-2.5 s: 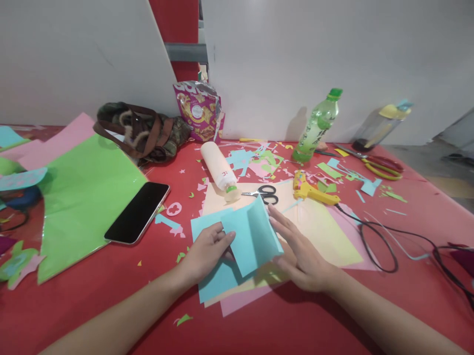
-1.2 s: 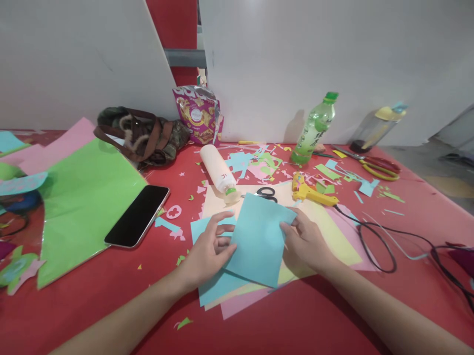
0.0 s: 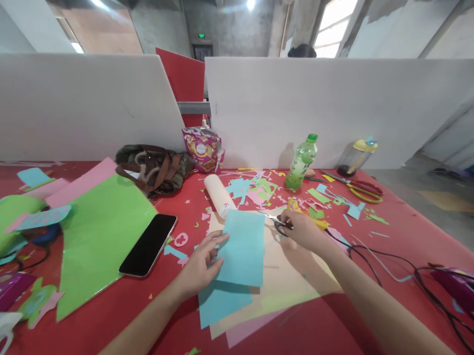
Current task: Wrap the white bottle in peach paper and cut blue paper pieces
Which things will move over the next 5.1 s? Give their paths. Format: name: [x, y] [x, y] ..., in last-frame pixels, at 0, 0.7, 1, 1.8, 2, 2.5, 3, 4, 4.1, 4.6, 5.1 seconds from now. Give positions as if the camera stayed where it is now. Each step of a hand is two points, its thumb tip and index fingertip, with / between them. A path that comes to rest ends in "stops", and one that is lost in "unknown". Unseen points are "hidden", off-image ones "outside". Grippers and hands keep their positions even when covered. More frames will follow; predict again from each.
light blue paper sheet: [242, 248] [235, 211] [232, 194] [239, 201] [237, 203] [237, 201] [237, 202] [242, 207] [242, 208] stops
black-handled scissors: [278, 223] [276, 243] [271, 249] stops
right hand: [283, 226]/[283, 226] [275, 247]/[277, 246] [273, 260]/[269, 252] [271, 253]/[272, 253] [270, 253]/[272, 253] [267, 255]/[274, 257] [264, 260]/[274, 259] [278, 253]/[269, 258] [278, 252]/[270, 257] [273, 250]/[271, 258] [272, 252]/[276, 258]

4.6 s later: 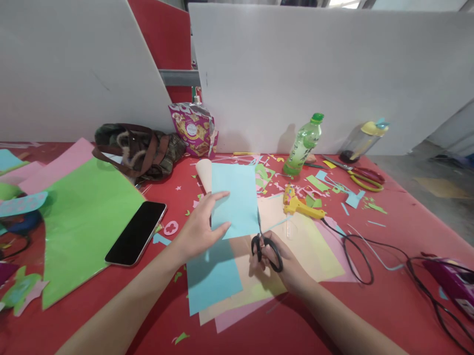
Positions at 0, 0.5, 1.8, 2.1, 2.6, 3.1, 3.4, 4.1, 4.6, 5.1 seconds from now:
light blue paper sheet: [235, 200] [236, 201] [235, 208] [237, 209] [240, 214] [239, 216] [239, 216] [244, 221] stops
black-handled scissors: [263, 244] [263, 244] [264, 245] [266, 244] [268, 242] [266, 245] [267, 244] [272, 241] stops
left hand: [227, 220]/[229, 193] [228, 219]/[229, 194] [232, 229]/[229, 194] [233, 230]/[231, 195] [234, 235]/[236, 199] [235, 236]/[236, 199] [236, 236]/[236, 198] [239, 243]/[241, 203] stops
right hand: [265, 244]/[263, 250] [264, 246]/[268, 249] [262, 244]/[270, 248] [266, 241]/[268, 244] [267, 239]/[269, 245] [264, 241]/[269, 245] [265, 240]/[268, 242] [269, 238]/[269, 241] [269, 238]/[272, 242] [271, 235]/[273, 241]

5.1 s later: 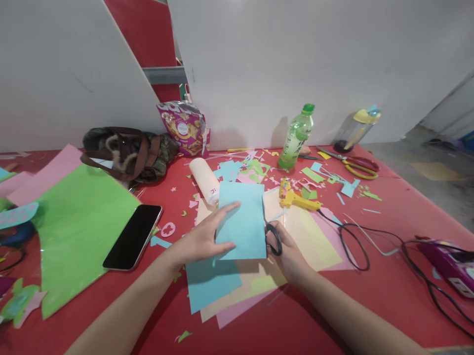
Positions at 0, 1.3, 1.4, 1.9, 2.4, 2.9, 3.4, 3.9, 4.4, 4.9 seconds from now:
light blue paper sheet: [241, 220] [231, 202] [233, 198] [235, 201] [239, 203] [236, 201] [229, 201] [227, 200] [230, 203] [231, 204]
left hand: [234, 242]/[238, 203] [211, 207]/[205, 184] [212, 200]/[207, 188] [230, 211]/[230, 201] [231, 214]/[231, 206] [225, 211]/[227, 202] [219, 209]/[217, 199] [216, 205]/[214, 197] [218, 208]/[218, 200] [219, 209]/[220, 200]
right hand: [267, 229]/[270, 235] [265, 234]/[271, 239] [266, 232]/[272, 238] [265, 236]/[270, 240] [272, 232]/[268, 236] [267, 233]/[268, 238] [264, 236]/[271, 240] [262, 238]/[270, 242] [268, 240]/[265, 244] [266, 238]/[265, 244]

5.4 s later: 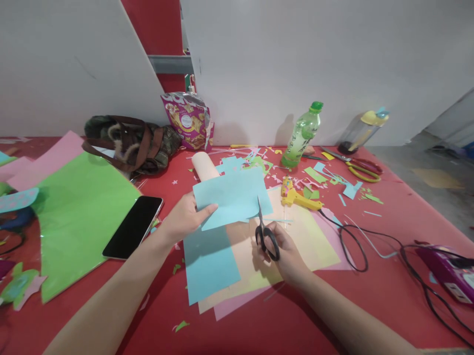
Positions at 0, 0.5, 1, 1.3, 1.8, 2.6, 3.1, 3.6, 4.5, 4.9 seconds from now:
light blue paper sheet: [233, 198] [231, 198] [223, 194] [226, 197] [229, 201] [231, 204] [227, 201] [232, 194] [235, 191] [237, 192]
black-handled scissors: [264, 233] [263, 232] [262, 233] [261, 234] [262, 235] [263, 233] [261, 235] [262, 235] [255, 243] [254, 239]
left hand: [221, 203]/[221, 195] [220, 202]/[219, 193] [211, 200]/[209, 190] [214, 202]/[215, 192] [215, 205]/[216, 195] [217, 208]/[220, 199] [213, 202]/[214, 190] [189, 176]/[210, 179] [233, 209]/[229, 206] [236, 210]/[231, 208]
right hand: [266, 236]/[270, 241] [265, 236]/[271, 239] [270, 235]/[264, 243] [268, 236]/[264, 243] [274, 236]/[266, 242] [269, 234]/[262, 242] [265, 239]/[266, 246] [264, 238]/[261, 246] [273, 249]/[259, 255] [272, 242]/[256, 249]

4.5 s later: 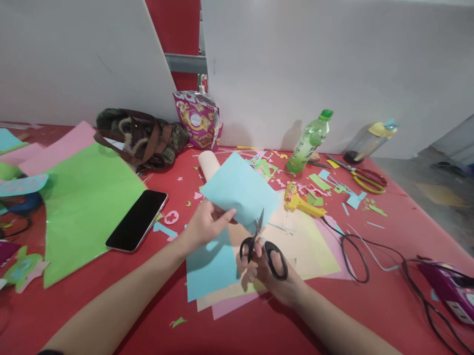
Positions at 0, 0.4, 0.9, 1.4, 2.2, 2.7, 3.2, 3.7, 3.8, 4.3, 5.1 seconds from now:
light blue paper sheet: [241, 192] [243, 193] [243, 198] [246, 201] [242, 199] [238, 198] [234, 204] [239, 203] [240, 204] [242, 208] [241, 208]
black-handled scissors: [258, 246] [257, 241] [257, 239] [262, 239] [259, 240] [255, 247] [250, 253] stops
left hand: [238, 209]/[234, 207] [241, 211]/[235, 208] [242, 217]/[240, 228] [245, 218]/[243, 229] [240, 217]/[237, 225] [231, 218]/[228, 224] [224, 222]/[227, 220] [233, 216]/[230, 218] [234, 218]/[231, 219] [236, 221]/[233, 223] [236, 220]/[236, 219]
right hand: [277, 252]/[262, 257] [276, 245]/[259, 251] [271, 240]/[258, 248] [270, 243]/[260, 245] [262, 242]/[256, 248] [257, 253]/[259, 257] [252, 260]/[260, 261] [254, 260]/[255, 262] [255, 259]/[254, 262] [255, 256]/[247, 262] [253, 258]/[260, 271]

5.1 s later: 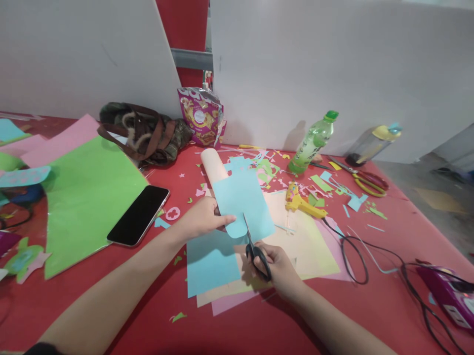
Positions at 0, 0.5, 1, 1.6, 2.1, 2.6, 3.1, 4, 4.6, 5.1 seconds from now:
light blue paper sheet: [244, 206] [246, 209] [246, 210] [246, 211] [245, 212] [246, 212] [248, 214] stops
black-handled scissors: [253, 250] [254, 249] [255, 250] [253, 251] [254, 248] [256, 244] [265, 246] [262, 250] stops
left hand: [238, 218]/[238, 217] [241, 223]/[241, 221] [242, 224]/[242, 221] [240, 225]/[239, 222] [240, 225]/[240, 221] [238, 214]/[234, 220] [244, 221]/[242, 228] [243, 226]/[241, 234] stops
right hand: [254, 256]/[261, 270] [257, 256]/[253, 262] [256, 254]/[261, 264] [252, 256]/[267, 262] [257, 251]/[247, 265] [270, 240]/[266, 262] [280, 247]/[267, 260] [268, 257]/[254, 265] [261, 254]/[263, 259] [258, 255]/[268, 258]

